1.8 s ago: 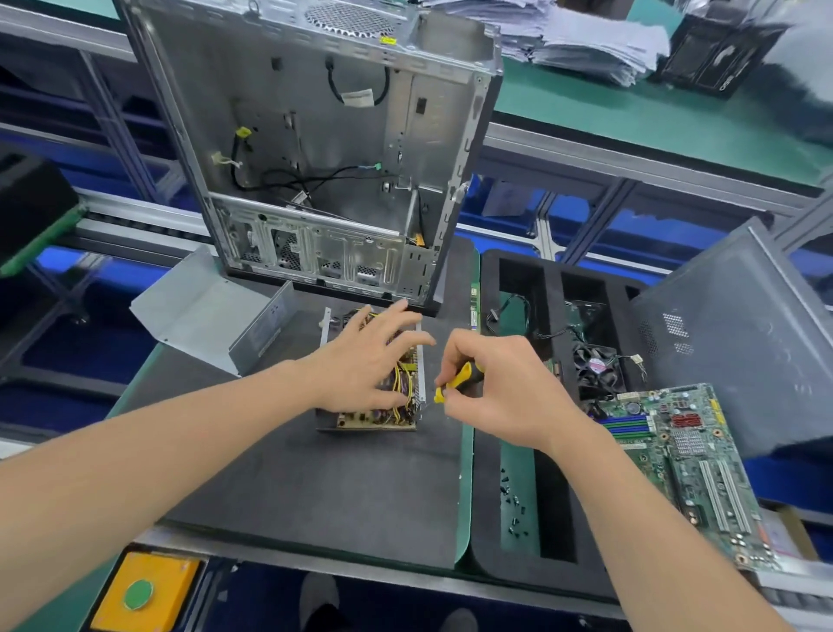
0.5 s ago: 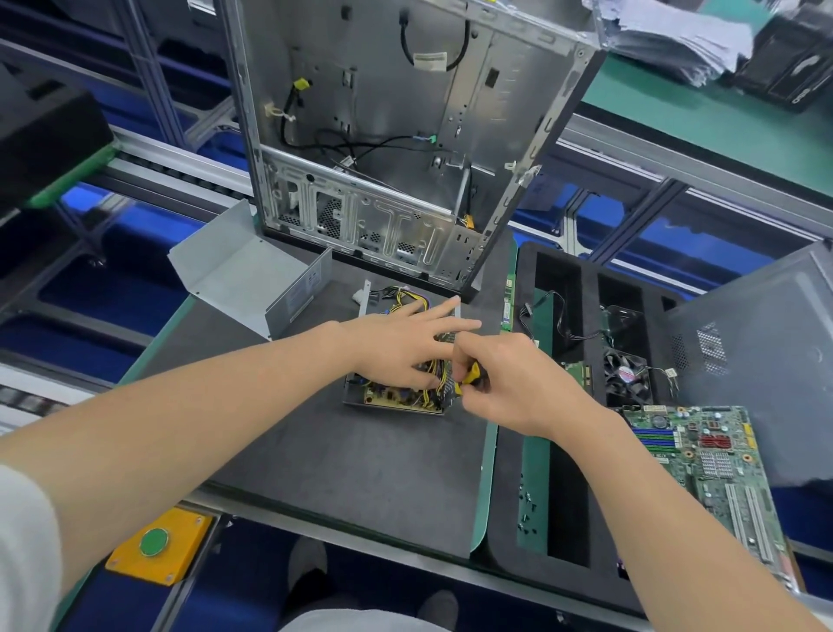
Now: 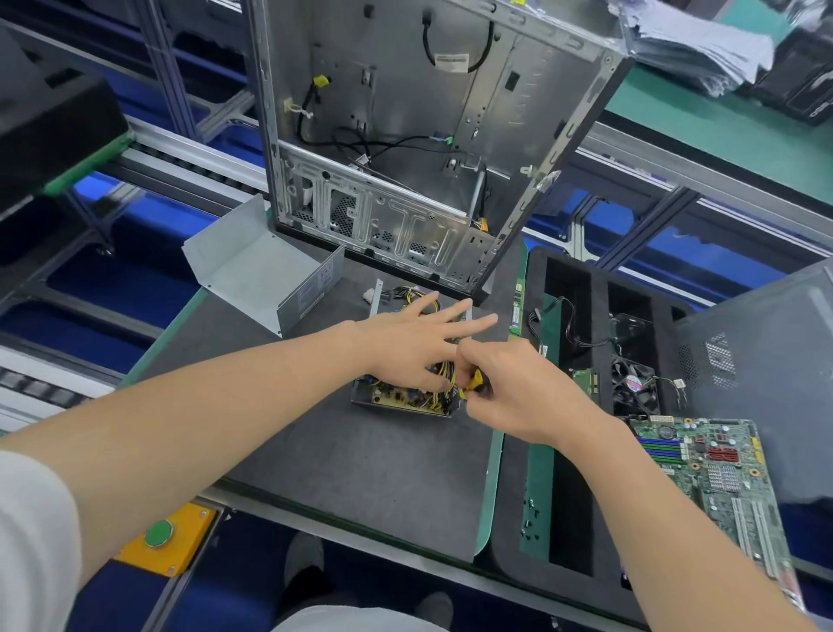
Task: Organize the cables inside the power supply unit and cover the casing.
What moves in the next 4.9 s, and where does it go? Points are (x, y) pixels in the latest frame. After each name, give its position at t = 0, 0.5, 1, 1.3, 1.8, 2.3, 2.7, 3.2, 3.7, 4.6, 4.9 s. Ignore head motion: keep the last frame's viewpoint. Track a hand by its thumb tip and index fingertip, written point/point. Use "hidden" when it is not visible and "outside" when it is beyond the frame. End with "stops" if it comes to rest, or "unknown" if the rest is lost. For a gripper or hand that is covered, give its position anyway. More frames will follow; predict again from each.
yellow and black screwdriver: (475, 381) (496, 375) (509, 423) (505, 427) (497, 397) (504, 417) (492, 404) (484, 404) (502, 412) (511, 410) (510, 410)
left hand: (451, 381)/(455, 380) (430, 381)/(474, 355) (423, 468)/(422, 448) (436, 457)/(431, 449) (426, 435)/(427, 429) (432, 439)/(436, 432) (433, 434)/(435, 428) (430, 435)/(433, 431) (442, 443)/(440, 414) (461, 408)/(472, 297) (453, 407)/(480, 304)
right hand: (472, 394)/(464, 385) (491, 390)/(491, 378) (508, 428)/(517, 415) (500, 432)/(512, 419) (481, 407)/(502, 388) (505, 402)/(515, 410) (486, 393)/(500, 397) (463, 395)/(492, 402) (483, 391)/(518, 413) (492, 391)/(523, 410) (491, 390)/(521, 409)

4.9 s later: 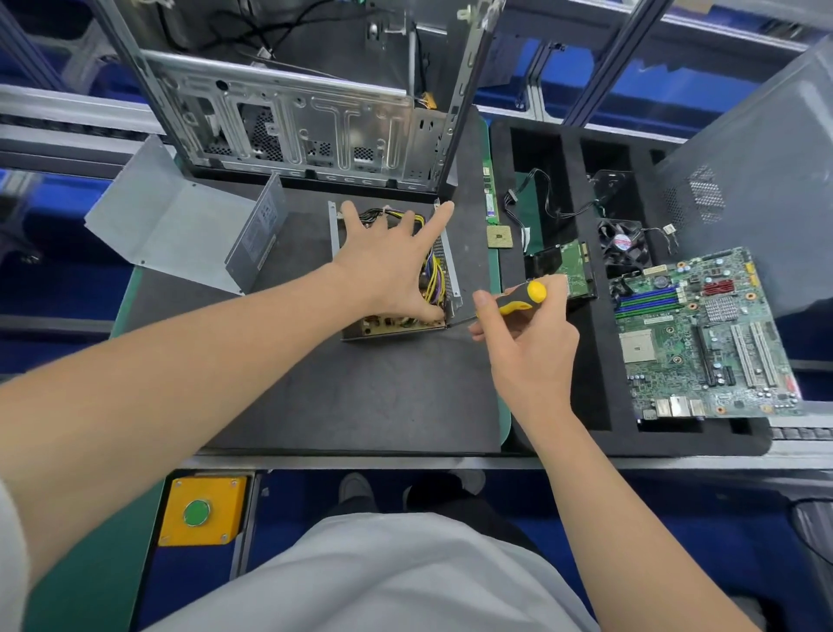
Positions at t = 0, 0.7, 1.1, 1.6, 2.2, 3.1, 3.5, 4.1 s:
yellow and black screwdriver: (505, 304) (471, 290) (472, 289) (467, 285) (465, 287) (472, 294) (471, 306) (472, 307)
right hand: (480, 289)/(516, 299) (446, 288)/(480, 288) (447, 287)/(477, 293) (441, 286)/(475, 288) (453, 279)/(478, 290) (461, 275)/(485, 283) (465, 290)/(488, 301) (465, 290)/(487, 303)

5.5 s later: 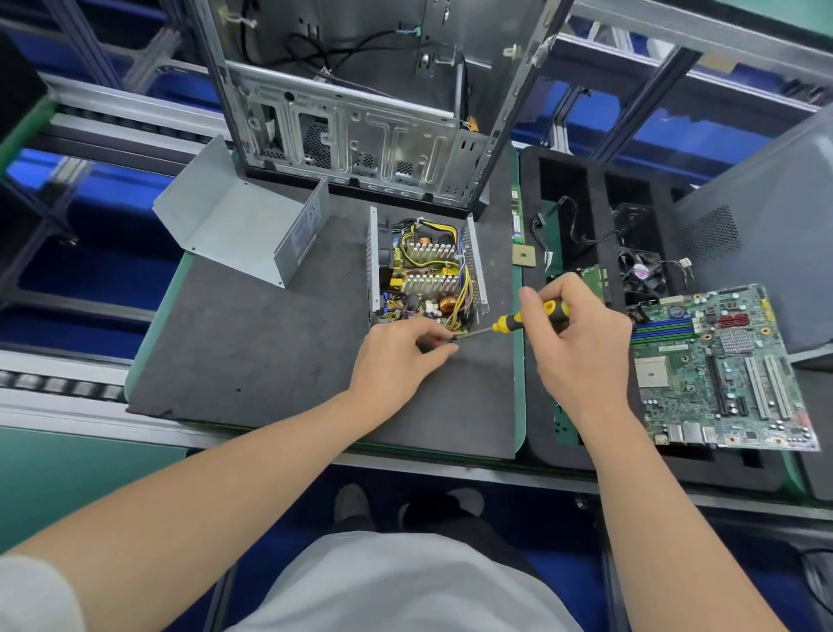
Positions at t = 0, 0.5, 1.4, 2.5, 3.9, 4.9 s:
yellow and black screwdriver: (515, 322) (522, 323) (520, 327) (522, 307) (492, 301) (483, 293)
right hand: (527, 290)/(539, 317) (534, 294)/(544, 320) (522, 303)/(538, 323) (518, 299)/(532, 299) (468, 297)/(488, 296) (471, 300)/(473, 287)

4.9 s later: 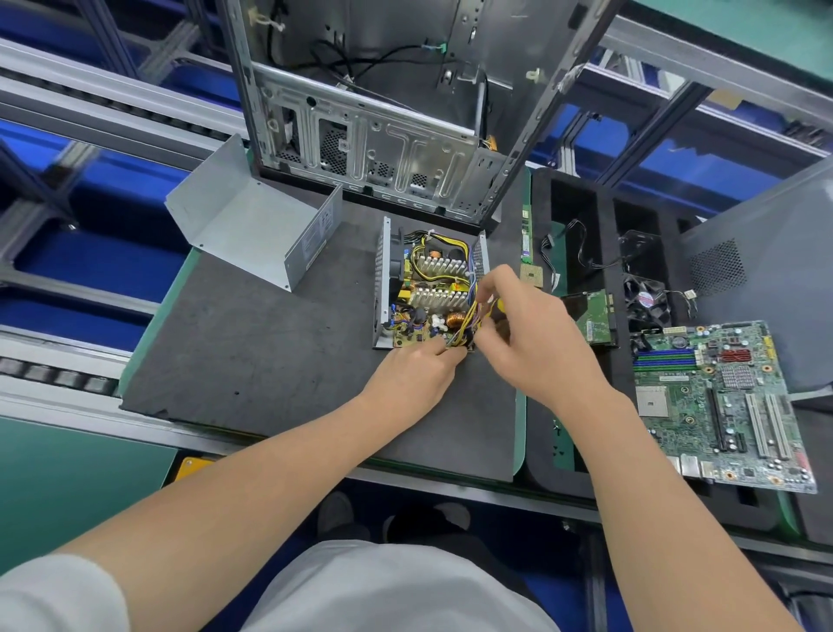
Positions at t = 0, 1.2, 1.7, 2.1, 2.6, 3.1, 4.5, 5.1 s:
yellow and black screwdriver: (495, 313) (493, 315) (499, 316) (497, 310) (499, 321) (499, 308) (507, 300) (509, 298)
left hand: (446, 357)/(457, 346) (443, 366)/(458, 351) (445, 362)/(458, 344) (443, 374)/(458, 354) (446, 371)/(458, 353) (448, 363)/(456, 349) (479, 325)/(492, 310) (491, 325)/(502, 322)
right hand: (481, 319)/(486, 307) (476, 324)/(488, 317) (491, 322)/(490, 315) (482, 313)/(490, 308) (481, 300)/(506, 311) (484, 312)/(495, 312) (466, 292)/(521, 316) (480, 301)/(509, 301)

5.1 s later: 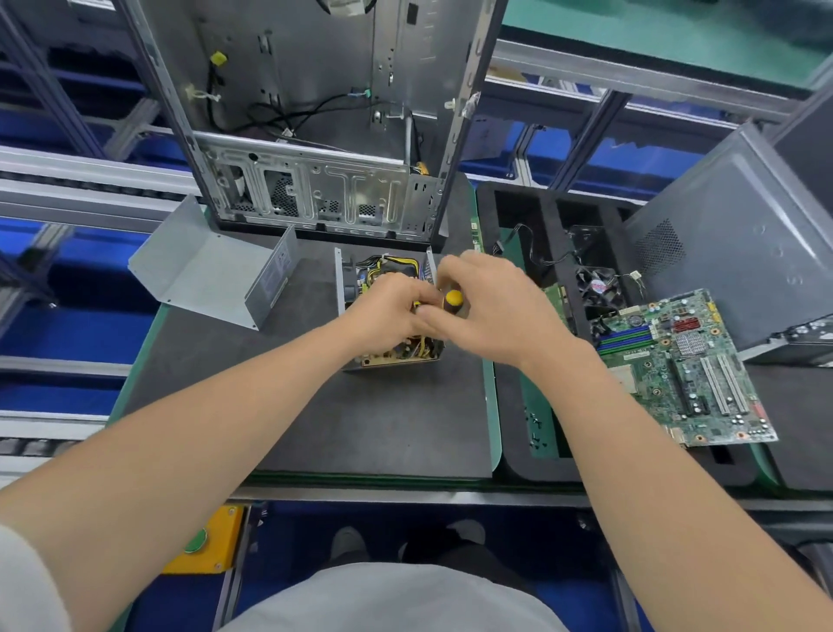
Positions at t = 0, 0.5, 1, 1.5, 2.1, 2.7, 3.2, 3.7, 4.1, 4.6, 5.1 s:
yellow and black screwdriver: (449, 302) (470, 311) (490, 323) (505, 327) (470, 325) (456, 329) (447, 335) (445, 336) (446, 334) (445, 334) (436, 319)
left hand: (444, 330)/(448, 325) (417, 321)/(436, 312) (393, 390)/(415, 361) (396, 391)/(423, 353) (399, 395)/(417, 359) stops
right hand: (423, 309)/(451, 305) (467, 311)/(467, 302) (491, 324)/(487, 316) (508, 325)/(502, 320) (471, 323)/(464, 321) (457, 330)/(444, 324) (456, 344)/(436, 338) (452, 340)/(432, 337) (453, 341)/(435, 335) (453, 339)/(433, 334) (407, 313)/(452, 317)

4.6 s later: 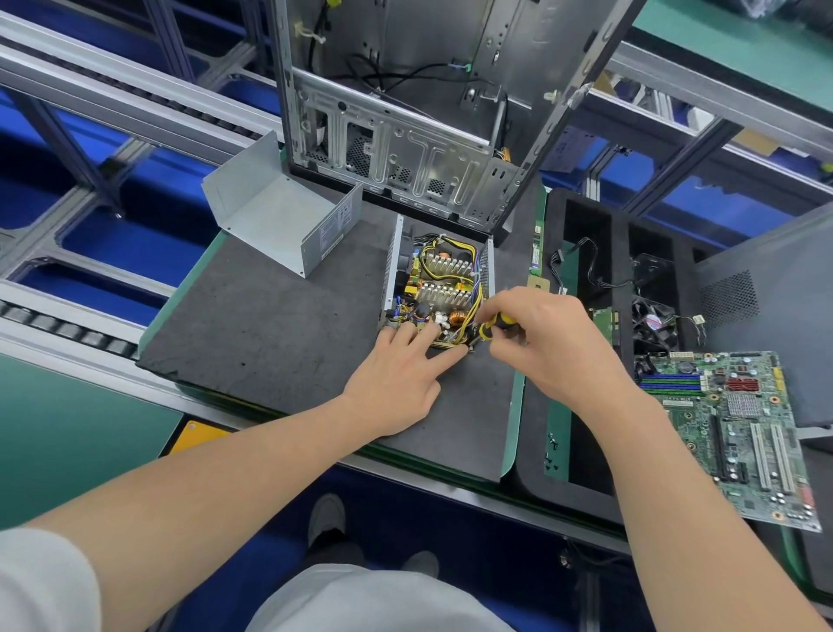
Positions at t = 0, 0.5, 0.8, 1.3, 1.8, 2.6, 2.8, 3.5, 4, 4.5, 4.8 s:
yellow and black screwdriver: (493, 324) (488, 307) (479, 319) (482, 313) hidden hidden hidden hidden hidden hidden hidden
right hand: (501, 331)/(481, 322) (459, 294)/(504, 309) (485, 322)/(476, 312) (470, 310)/(486, 295) (475, 324)/(480, 304) (474, 311)/(484, 302) (488, 329)/(484, 321) (480, 305)/(496, 302) (498, 308)/(502, 310) (494, 319)/(485, 315) (483, 296)/(509, 307)

